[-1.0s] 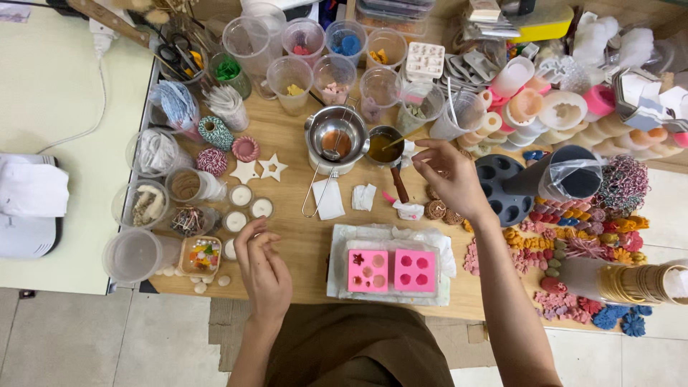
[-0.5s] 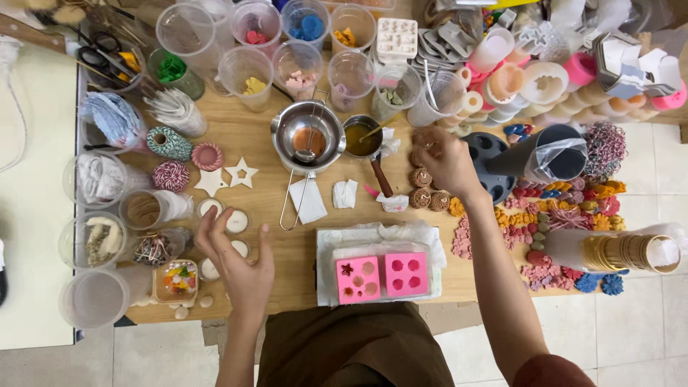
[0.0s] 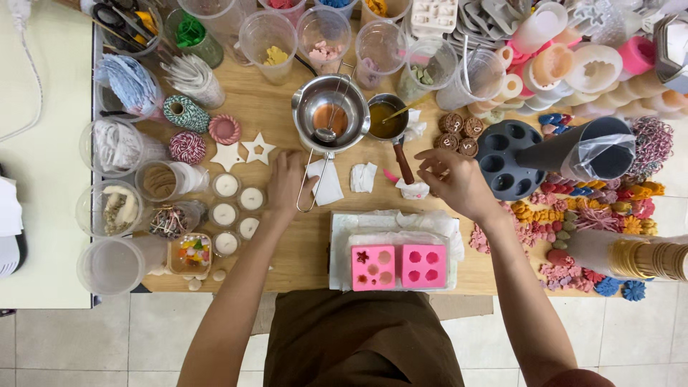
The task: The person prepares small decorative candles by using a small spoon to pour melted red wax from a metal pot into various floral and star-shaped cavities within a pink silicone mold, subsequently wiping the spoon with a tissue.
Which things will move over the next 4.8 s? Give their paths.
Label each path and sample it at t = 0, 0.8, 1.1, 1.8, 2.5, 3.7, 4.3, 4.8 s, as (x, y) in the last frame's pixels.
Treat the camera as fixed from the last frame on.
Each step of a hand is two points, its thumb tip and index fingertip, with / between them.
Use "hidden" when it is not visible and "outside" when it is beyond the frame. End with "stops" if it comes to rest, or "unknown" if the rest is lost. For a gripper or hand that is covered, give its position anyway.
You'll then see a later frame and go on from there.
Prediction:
folded white tissue: (325, 182) (277, 208) (284, 189) (321, 189) (315, 184) (307, 179) stops
crumpled white tissue: (413, 189) hidden hidden (416, 189) (447, 164) (343, 70) (352, 77) (353, 90)
left hand: (315, 176)/(300, 152) (253, 192)/(255, 186) (261, 172)/(268, 169) (312, 174)/(298, 145) (308, 176)/(298, 159) (301, 173)/(304, 166) (303, 172)/(305, 165) (304, 166)/(308, 160)
right hand: (424, 172)/(421, 157) (383, 173)/(376, 158) (375, 165)/(362, 147) (426, 199)/(422, 180) (453, 160)/(462, 149) (353, 85)/(355, 73) (359, 81)/(359, 68) (356, 95)/(357, 77)

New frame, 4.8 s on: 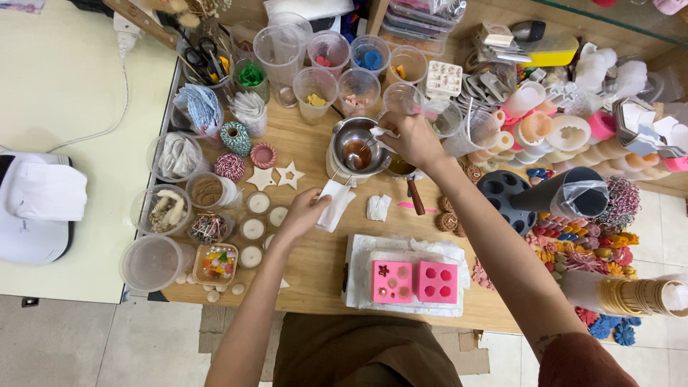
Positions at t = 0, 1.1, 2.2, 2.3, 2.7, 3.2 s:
steel melting pot with wire handle: (360, 148) (368, 149) (441, 249) (445, 255) (453, 262) (451, 256)
small metal spoon: (361, 151) (369, 140) (448, 234) (448, 239) (447, 243) (452, 243)
folded white tissue: (334, 204) (339, 193) (387, 293) (392, 299) (399, 304) (399, 298)
crumpled white tissue: (382, 133) (380, 131) (463, 244) (465, 249) (468, 245) (481, 232)
left hand: (330, 196)/(331, 193) (340, 191)/(349, 202) (388, 298)/(393, 308) (393, 301)/(397, 311) (399, 309)/(399, 320) (398, 305)/(398, 309)
right hand: (382, 139)/(383, 125) (390, 138)/(387, 129) (475, 245)/(477, 237) (477, 249)/(478, 241) (477, 251)/(481, 242) (487, 240)/(489, 230)

